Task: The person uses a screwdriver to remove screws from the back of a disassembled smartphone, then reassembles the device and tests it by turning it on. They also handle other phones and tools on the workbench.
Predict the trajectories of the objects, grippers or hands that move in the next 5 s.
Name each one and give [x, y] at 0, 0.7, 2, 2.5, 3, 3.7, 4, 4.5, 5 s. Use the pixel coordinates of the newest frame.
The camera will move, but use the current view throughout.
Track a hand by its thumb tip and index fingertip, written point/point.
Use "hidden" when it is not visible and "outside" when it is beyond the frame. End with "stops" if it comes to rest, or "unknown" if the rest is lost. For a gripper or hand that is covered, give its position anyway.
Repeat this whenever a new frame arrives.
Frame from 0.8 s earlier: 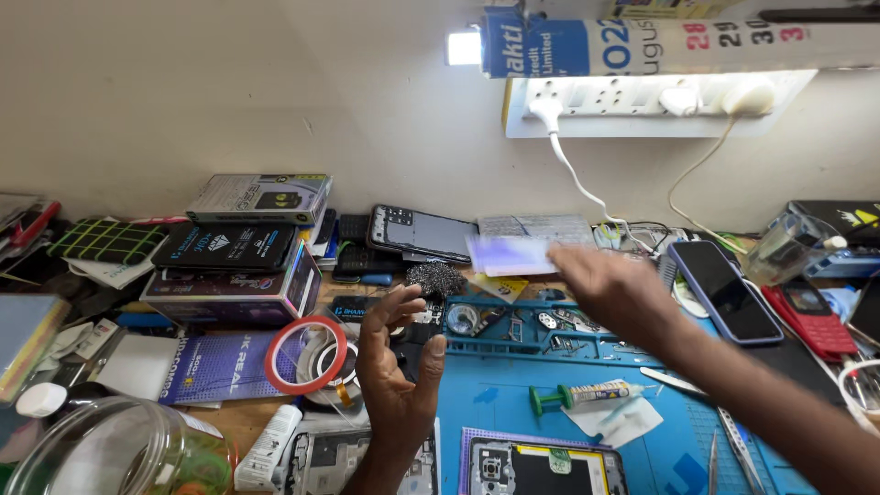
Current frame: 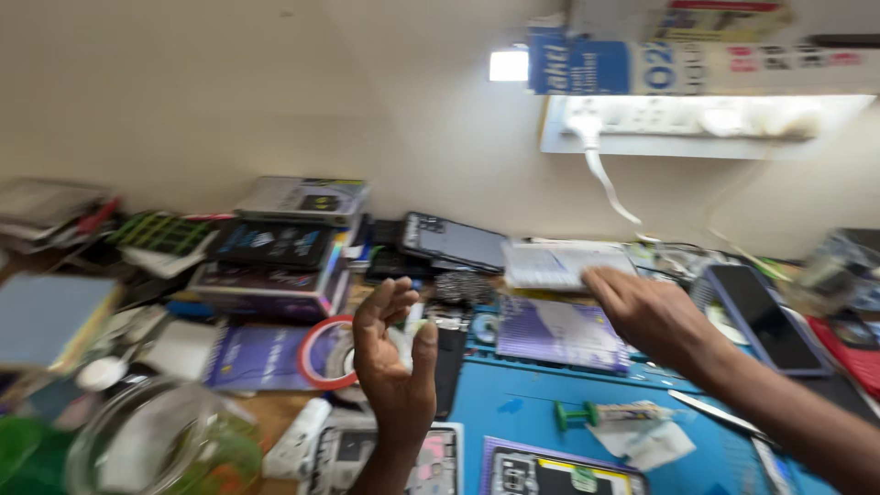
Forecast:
bubble wrap pouch: [567, 264] [546, 326] [549, 337] stops
grey phone back cover: [457, 242] [457, 242] [361, 317] [341, 320] [358, 316] [386, 315] [400, 316] [396, 315] [392, 307]
disassembled phone body with grey film: hidden hidden [429, 241] [449, 220] [453, 221] [444, 219] [457, 231] [476, 223] [397, 287]
left hand: [430, 324]/[393, 283] [328, 304]/[306, 279] [355, 291]/[363, 270] [319, 297]/[318, 270] [344, 292]/[352, 275] [365, 285]/[365, 270] [378, 279]/[396, 270] [373, 280]/[381, 266] [352, 286]/[403, 263]
right hand: [615, 299]/[594, 273] [523, 283]/[518, 272] [415, 272]/[401, 256] [452, 223]/[443, 206] [457, 216]/[454, 201] [459, 214]/[447, 196] [467, 202]/[458, 181] [488, 199]/[483, 185] [422, 289]/[402, 256]

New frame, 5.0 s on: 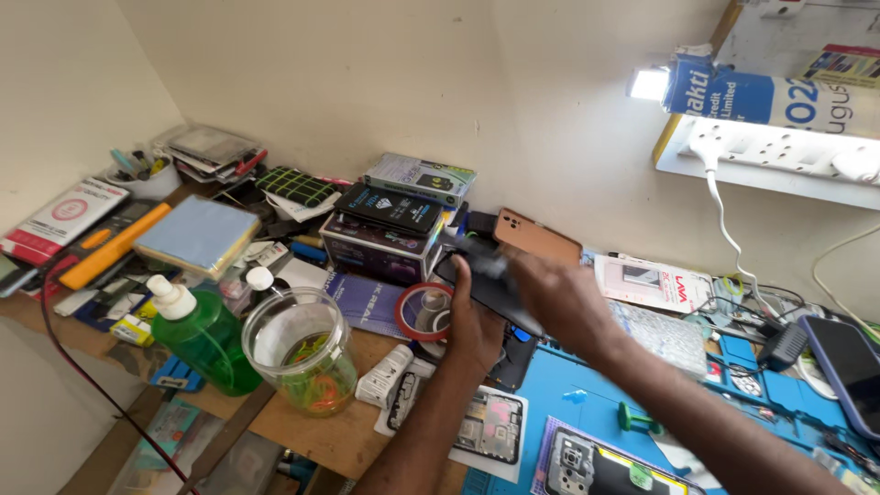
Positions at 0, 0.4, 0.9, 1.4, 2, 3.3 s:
disassembled phone body with grey film: [492, 268] [478, 270] [486, 280] [443, 276] [448, 277] [537, 222]
white and yellow phone battery: hidden hidden hidden [517, 286] hidden [552, 224]
left hand: [453, 259]/[497, 250] [416, 269]/[478, 236] [419, 270]/[469, 243] [378, 269]/[425, 229] [382, 267]/[433, 229] [398, 268]/[418, 229]
right hand: [518, 273]/[506, 241] [494, 313]/[505, 259] [516, 276]/[506, 256] [520, 308]/[522, 264] [499, 322]/[512, 287] [540, 267]/[534, 216]

